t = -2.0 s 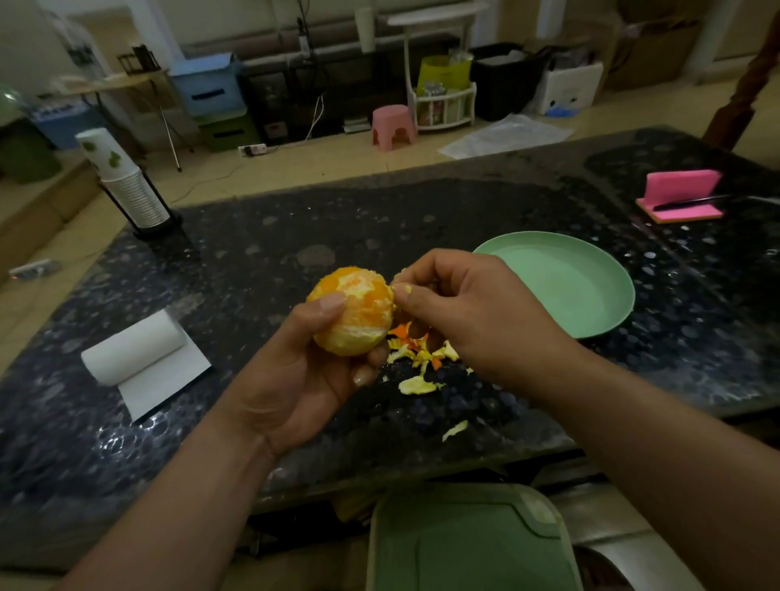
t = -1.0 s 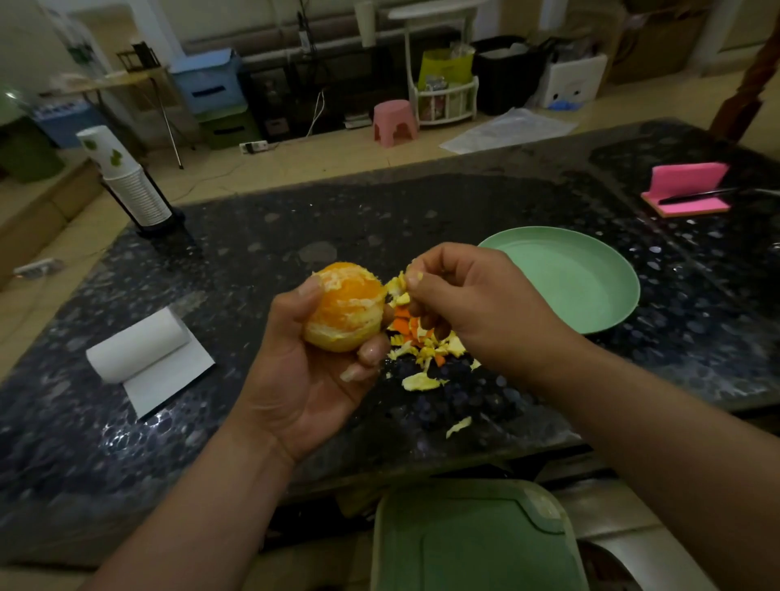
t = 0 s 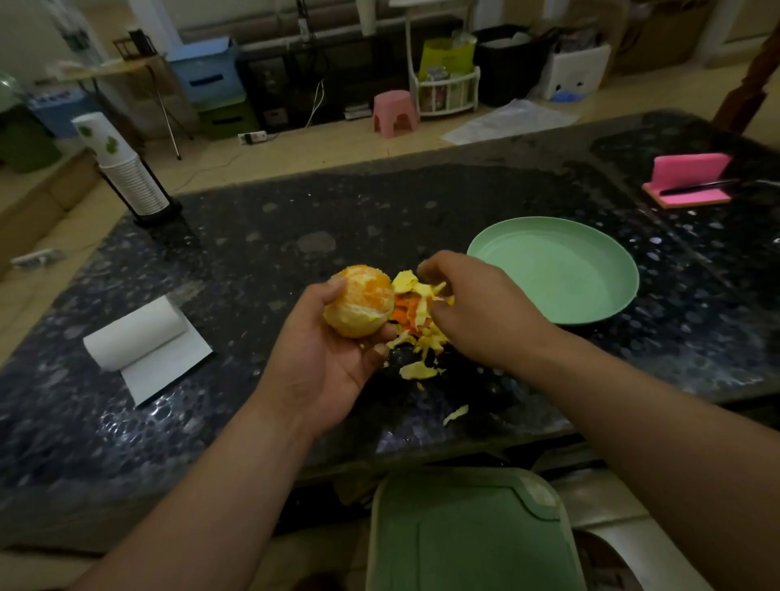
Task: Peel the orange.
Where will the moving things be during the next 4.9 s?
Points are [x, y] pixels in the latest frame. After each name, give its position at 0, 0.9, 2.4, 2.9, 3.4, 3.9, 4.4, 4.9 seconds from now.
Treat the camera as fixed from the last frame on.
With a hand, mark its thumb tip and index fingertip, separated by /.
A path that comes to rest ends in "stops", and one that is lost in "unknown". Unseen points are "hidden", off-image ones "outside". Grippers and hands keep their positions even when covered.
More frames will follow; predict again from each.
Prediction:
left hand: [349, 283]/[379, 287] [359, 278]/[388, 276] [365, 289]/[379, 281] [362, 281]/[369, 283] [386, 292]/[369, 286] [383, 283]/[368, 285] [388, 289]/[378, 286] [369, 288]/[379, 291]
right hand: [437, 299]/[419, 278] [403, 295]/[403, 292] [396, 293]/[407, 282] [390, 303]/[394, 305] [405, 305]/[405, 316] [401, 305]/[404, 307] [413, 307]/[418, 315] [426, 291]/[426, 297]

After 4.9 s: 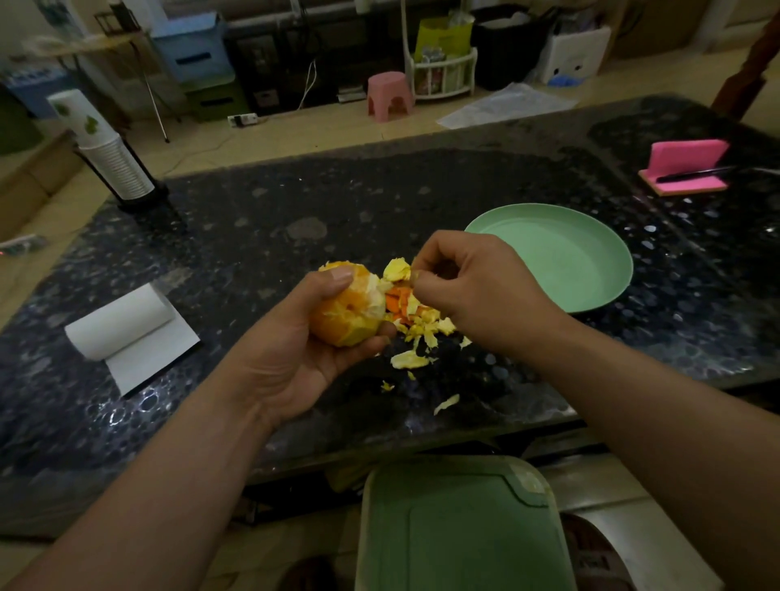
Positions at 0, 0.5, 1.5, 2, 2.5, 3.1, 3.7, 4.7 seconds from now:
partly peeled orange: [347, 303] [349, 303] [343, 307] [350, 306] [358, 328] [361, 339] [362, 342] [361, 353]
left hand: [357, 275]/[368, 278] [359, 268]/[369, 273] [352, 270]/[367, 277] [354, 277]/[370, 275] [370, 290]/[386, 298] [373, 300]/[398, 313] [377, 300]/[400, 319] [379, 310]/[400, 333]
right hand: [417, 279]/[416, 285] [387, 284]/[390, 293] [417, 287]/[410, 289] [412, 281]/[406, 280] [401, 308]/[402, 312] [408, 316]/[407, 321] [398, 324]/[399, 324] [393, 333]/[397, 336]

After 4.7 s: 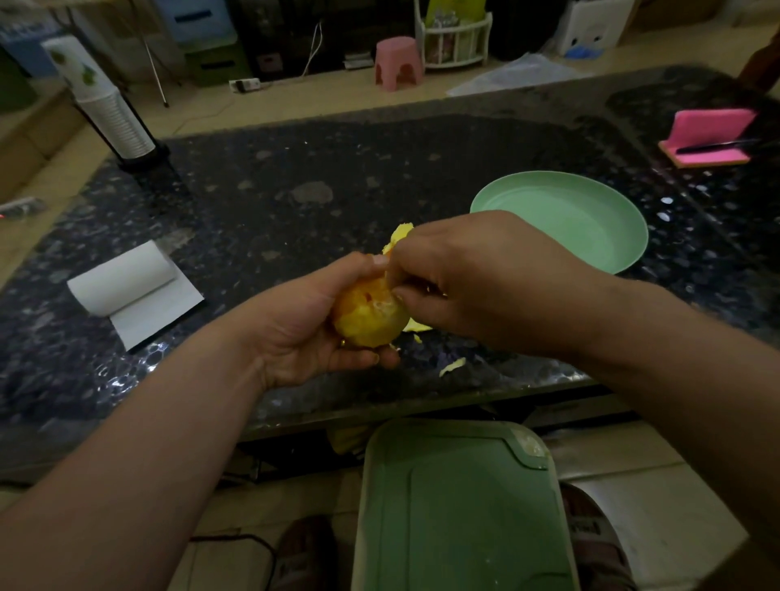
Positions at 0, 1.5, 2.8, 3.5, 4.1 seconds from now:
partly peeled orange: [370, 308] [366, 289] [357, 274] [361, 275] [354, 272]
left hand: [390, 263]/[410, 290] [379, 247]/[400, 265] [361, 233]/[385, 243] [369, 226]/[396, 250] [366, 220]/[387, 247]
right hand: [404, 286]/[407, 291] [419, 265]/[414, 261] [424, 250]/[427, 257] [409, 251]/[416, 268] [406, 257]/[402, 256]

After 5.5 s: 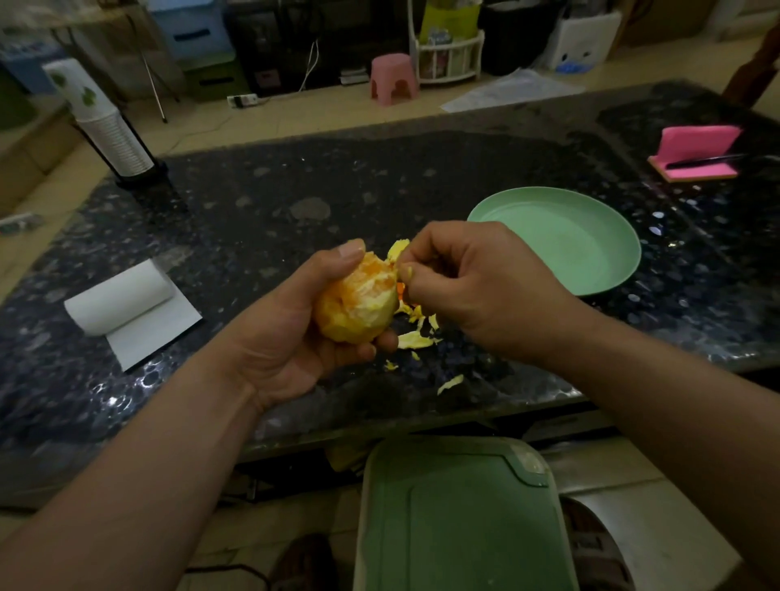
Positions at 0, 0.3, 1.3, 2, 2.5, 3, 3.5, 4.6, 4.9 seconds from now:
partly peeled orange: [356, 299] [356, 298] [351, 296] [363, 309] [355, 303] [367, 313] [356, 307] stops
left hand: [362, 249]/[390, 275] [378, 257]/[393, 272] [357, 254]/[383, 274] [381, 266]/[398, 283] [363, 262]/[388, 280] [390, 278]/[404, 293] [372, 264]/[401, 284] [391, 289]/[395, 295] [371, 274]/[402, 288]
right hand: [403, 272]/[408, 287] [408, 267]/[412, 286] [399, 281]/[390, 274] [406, 287]/[411, 293] [412, 284]/[399, 282] [408, 300]/[416, 303] [424, 276]/[408, 283] [408, 302]/[424, 310] [415, 290]/[421, 296]

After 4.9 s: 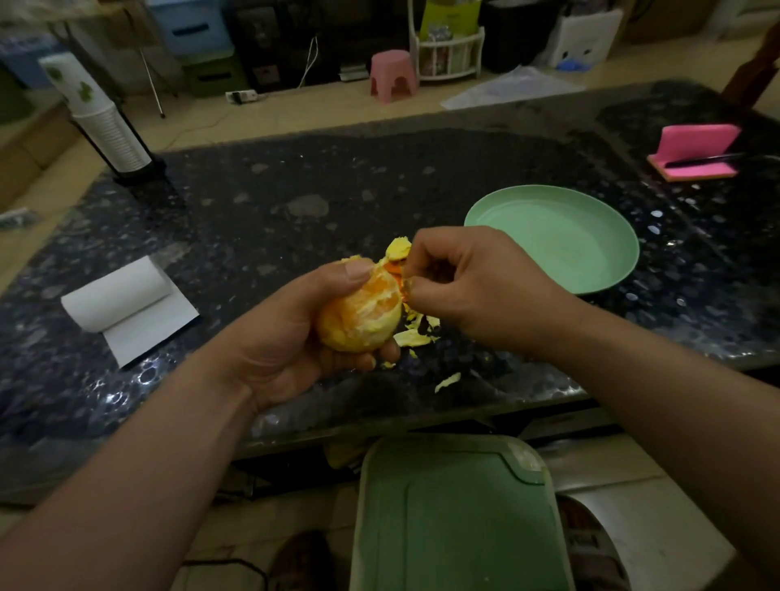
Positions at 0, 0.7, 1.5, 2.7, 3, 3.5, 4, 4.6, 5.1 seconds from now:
partly peeled orange: [358, 306] [352, 287] [352, 272] [355, 277] [359, 280] [364, 270] [356, 264] [366, 262] [363, 261]
left hand: [368, 272]/[399, 286] [354, 242]/[364, 261] [372, 239]/[357, 241] [381, 252]/[364, 251] [386, 250]/[365, 251] [393, 238]/[368, 240] [370, 231]/[370, 235] [415, 267]/[364, 230] [370, 230]/[391, 241]
right hand: [412, 288]/[419, 294] [425, 286]/[411, 294] [386, 279]/[395, 290] [399, 286]/[403, 296] [406, 287]/[406, 297] [408, 272]/[408, 282] [409, 277]/[402, 283] [410, 282]/[423, 302] [411, 271]/[415, 282]

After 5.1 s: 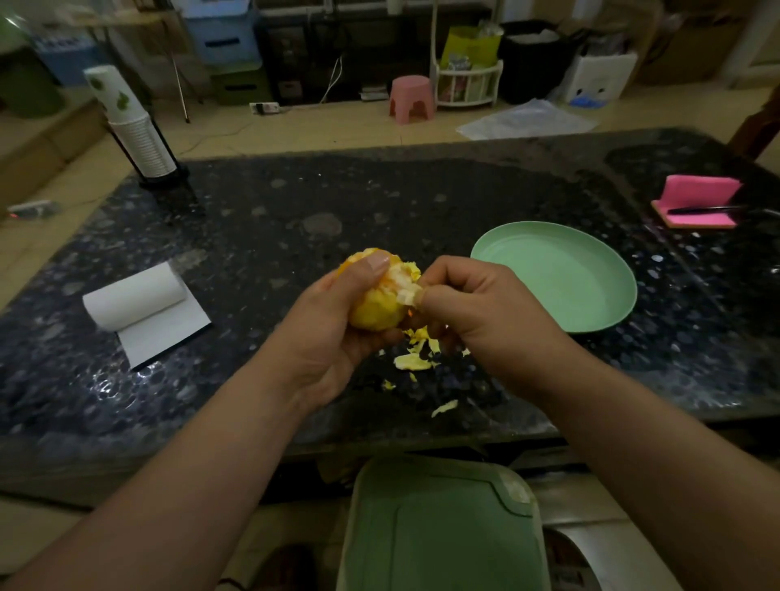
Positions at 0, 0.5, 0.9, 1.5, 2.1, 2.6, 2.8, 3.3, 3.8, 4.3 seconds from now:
partly peeled orange: [374, 290] [362, 284] [354, 280] [357, 283] [369, 291] [371, 294] [373, 293] [370, 292] [369, 301] [374, 290]
pale strip of orange pith: [409, 294] [412, 289] [414, 286] [427, 306] [446, 352] stops
left hand: [384, 263]/[401, 272] [355, 243]/[393, 264] [337, 236]/[389, 262] [338, 241]/[383, 270] [361, 250]/[387, 272] [385, 264]/[378, 271] [388, 263]/[380, 271] [370, 251]/[383, 272] [388, 265]/[382, 279] [372, 251]/[383, 270]
right hand: [418, 303]/[421, 314] [429, 298]/[429, 312] [433, 299]/[432, 310] [431, 312]/[441, 324] [416, 291]/[420, 293] [412, 296]/[419, 313] [415, 299]/[424, 314] [407, 293]/[408, 287] [412, 301]/[415, 306] [419, 292]/[424, 295]

